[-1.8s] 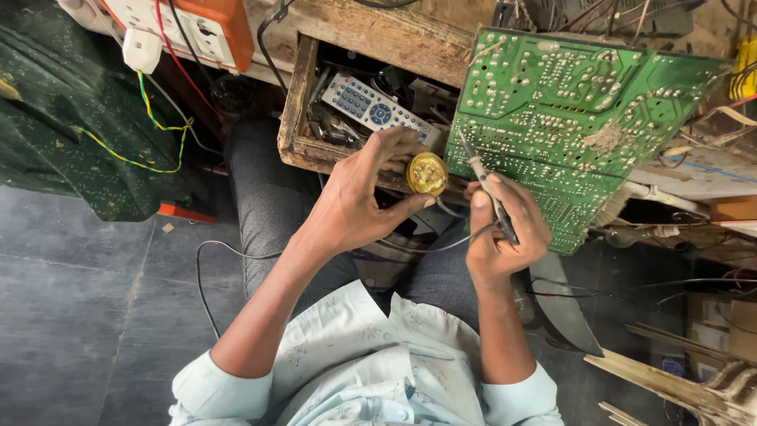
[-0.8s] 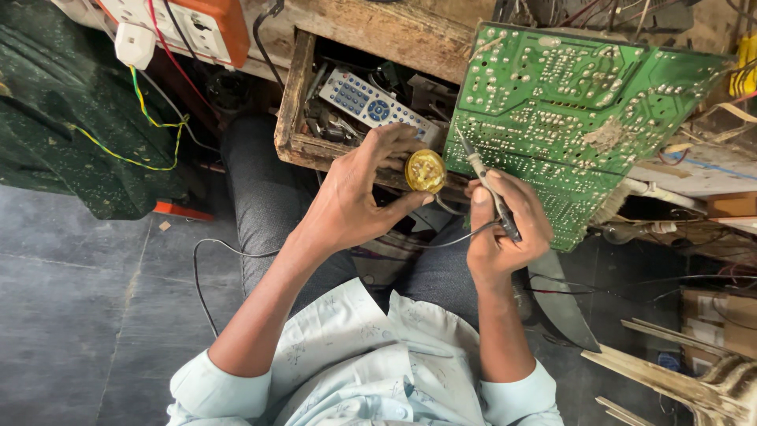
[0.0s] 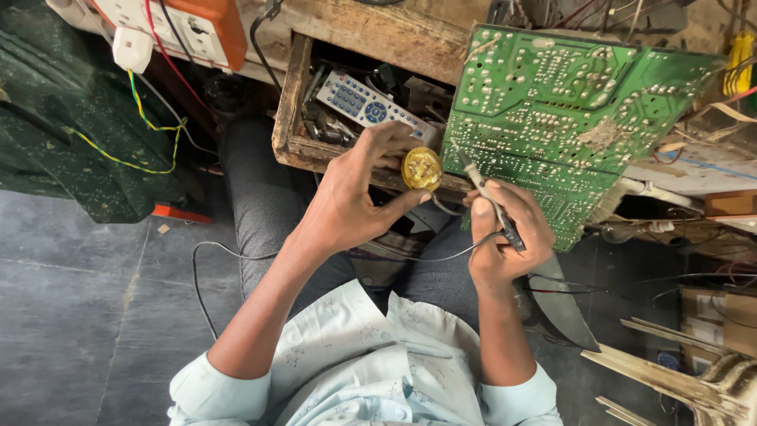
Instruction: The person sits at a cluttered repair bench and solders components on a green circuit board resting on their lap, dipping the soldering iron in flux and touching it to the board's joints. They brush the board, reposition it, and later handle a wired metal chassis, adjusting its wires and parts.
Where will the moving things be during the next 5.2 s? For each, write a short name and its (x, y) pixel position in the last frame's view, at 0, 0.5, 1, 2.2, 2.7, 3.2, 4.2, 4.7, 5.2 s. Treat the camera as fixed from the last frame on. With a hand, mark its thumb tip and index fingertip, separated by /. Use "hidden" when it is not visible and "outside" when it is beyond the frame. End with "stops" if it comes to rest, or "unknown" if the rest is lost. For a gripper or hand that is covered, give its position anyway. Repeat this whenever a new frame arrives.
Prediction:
small round yellow flux tin: (421, 169) (377, 36) outside outside outside outside outside outside hidden
slim white and black soldering iron: (488, 199) (479, 213) (489, 186) (747, 207) hidden hidden hidden hidden hidden
black-handled soldering iron with metal shaft: hidden hidden hidden hidden hidden outside outside outside (591, 213)
left hand: (430, 198)/(407, 124) (375, 44)/outside (384, 22)/outside (406, 121)/(398, 107) (398, 112)/(391, 92) (411, 112)/(404, 92) (424, 121)/(417, 103) (433, 132)/(429, 113) (479, 132)/(466, 116)
right hand: (482, 201)/(492, 184) (474, 219)/(481, 206) (482, 190)/(492, 174) outside outside outside outside outside (628, 252)/(635, 236)

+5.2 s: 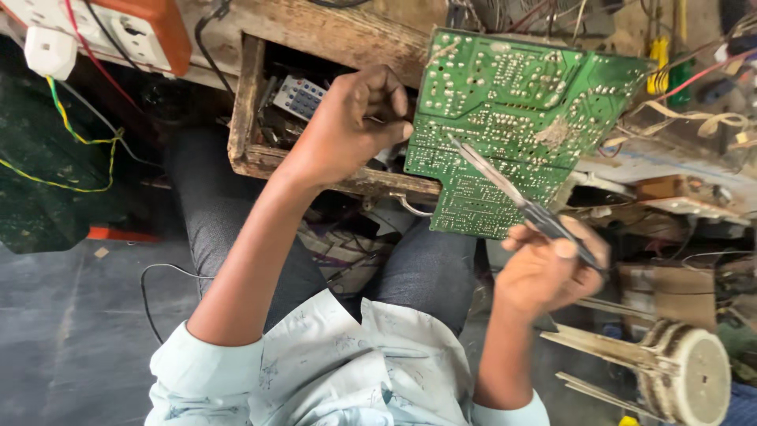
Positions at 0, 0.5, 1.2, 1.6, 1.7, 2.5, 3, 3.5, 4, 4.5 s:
black-handled soldering iron with metal shaft: (529, 209) (517, 193) (514, 196) (513, 199) (513, 199) (515, 202) (519, 199) (517, 196) (519, 195) (633, 261)
left hand: (413, 131)/(397, 114) (428, 128)/(414, 113) (430, 127)/(415, 114) (430, 129)/(416, 113) (429, 130)/(416, 113) (432, 130)/(417, 116) (432, 133)/(418, 117) (434, 131)/(420, 117) (436, 131)/(423, 116) (418, 141)/(410, 123)
right hand: (564, 247)/(570, 229) (551, 226)/(552, 207) (543, 230)/(550, 208) (541, 233)/(552, 211) (540, 232)/(549, 210) (544, 235)/(553, 213) (548, 232)/(553, 213) (549, 228)/(552, 209) (551, 228)/(554, 209) (687, 305)/(679, 283)

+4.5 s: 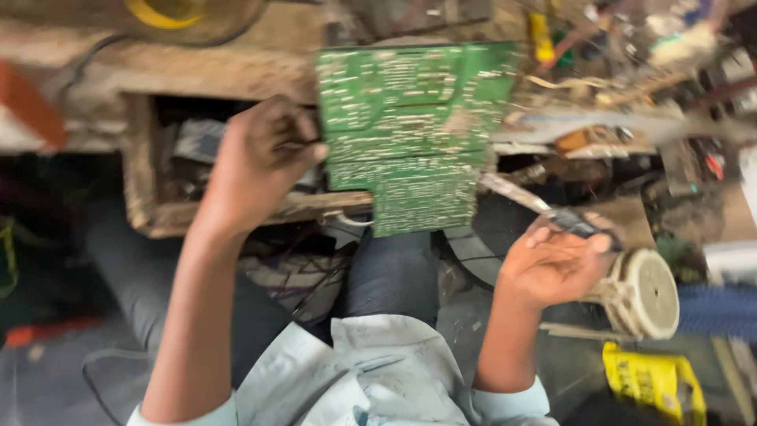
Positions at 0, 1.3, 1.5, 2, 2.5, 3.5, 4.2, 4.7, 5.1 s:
black-handled soldering iron with metal shaft: (554, 215) (608, 138) (606, 139) (606, 139) (601, 130) (534, 156) (462, 138) stops
left hand: (323, 153)/(307, 138) (268, 166)/(253, 148) (268, 165)/(253, 147) (268, 164)/(253, 147) (271, 165)/(256, 146) (326, 139)/(310, 121) (347, 130)/(332, 113) stops
right hand: (605, 244)/(595, 225) (628, 147)/(628, 142) (629, 150)/(629, 147) (631, 151)/(629, 145) (617, 136)/(617, 133) (583, 175)/(579, 164) (504, 150)/(504, 132) stops

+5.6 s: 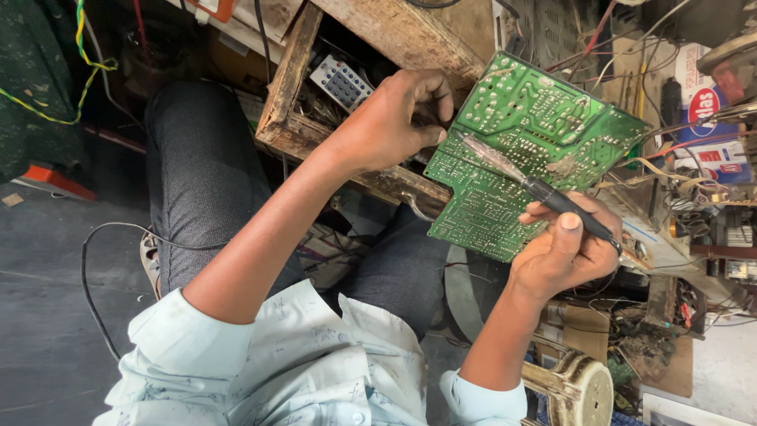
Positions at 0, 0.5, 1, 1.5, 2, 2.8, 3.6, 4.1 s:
black-handled soldering iron with metal shaft: (538, 189) (538, 192) (536, 194) (539, 200) (529, 198) (525, 204) (516, 211) (510, 215)
right hand: (574, 216)/(577, 201) (574, 219)/(578, 204) (572, 222)/(577, 205) (574, 229)/(575, 213) (566, 228)/(568, 213) (557, 232)/(558, 217) (545, 242)/(547, 226) (538, 247)/(541, 230)

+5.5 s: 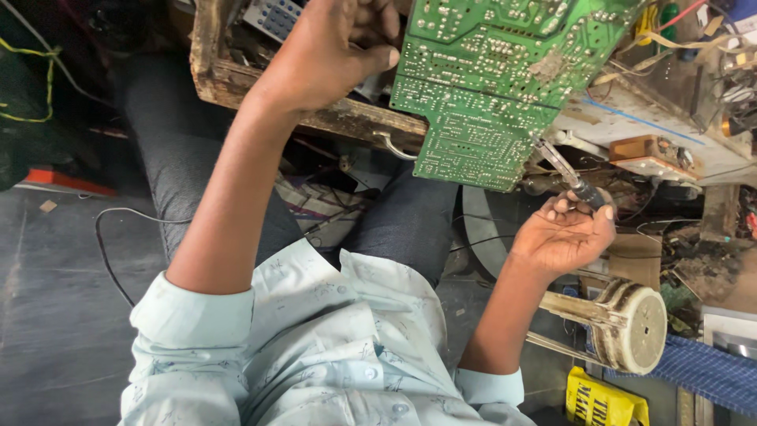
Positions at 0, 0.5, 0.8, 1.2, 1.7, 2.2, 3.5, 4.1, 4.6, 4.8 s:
black-handled soldering iron with metal shaft: (580, 187) (580, 177) (580, 175) (573, 174) (555, 175) (525, 181) (594, 197) (561, 187) (747, 180) (752, 181)
left hand: (394, 57)/(388, 21) (408, 57)/(403, 16) (409, 62)/(404, 25) (410, 65)/(405, 30) (408, 73)/outside (384, 73)/outside (369, 70)/outside (365, 72)/outside (348, 32)/outside (339, 23)/outside
right hand: (612, 213)/(597, 198) (617, 203)/(599, 186) (618, 200)/(600, 182) (610, 200)/(596, 180) (594, 204)/(581, 195) (564, 205)/(557, 189) (620, 229)/(603, 214) (593, 217)/(588, 204) outside/(734, 201) outside/(749, 197)

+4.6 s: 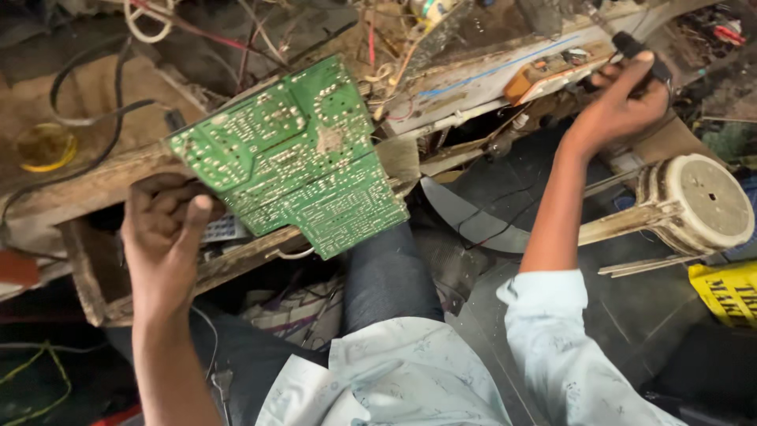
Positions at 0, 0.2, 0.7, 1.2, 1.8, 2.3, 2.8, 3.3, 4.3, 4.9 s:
red-handled paintbrush: (399, 161) (399, 161) (399, 161) (504, 150) (328, 307) (215, 379) (119, 353) (141, 367) (101, 338) (112, 305)
left hand: (205, 199)/(183, 178) (193, 200)/(172, 186) (184, 202)/(154, 191) (347, 292)/(319, 253) (363, 358)/(355, 338) (265, 288)/(242, 247) (250, 295)/(236, 249) (249, 293)/(236, 248) (236, 292)/(236, 258) (47, 338)/(40, 333)
right hand: (656, 57)/(633, 65) (670, 35)/(647, 49) (446, 119)/(449, 115) (559, 164)/(560, 167) (393, 337)/(355, 307) (321, 293)/(313, 284) (307, 270)/(300, 256) (320, 277)/(319, 252) (285, 258)/(276, 234) (213, 261)/(215, 247)

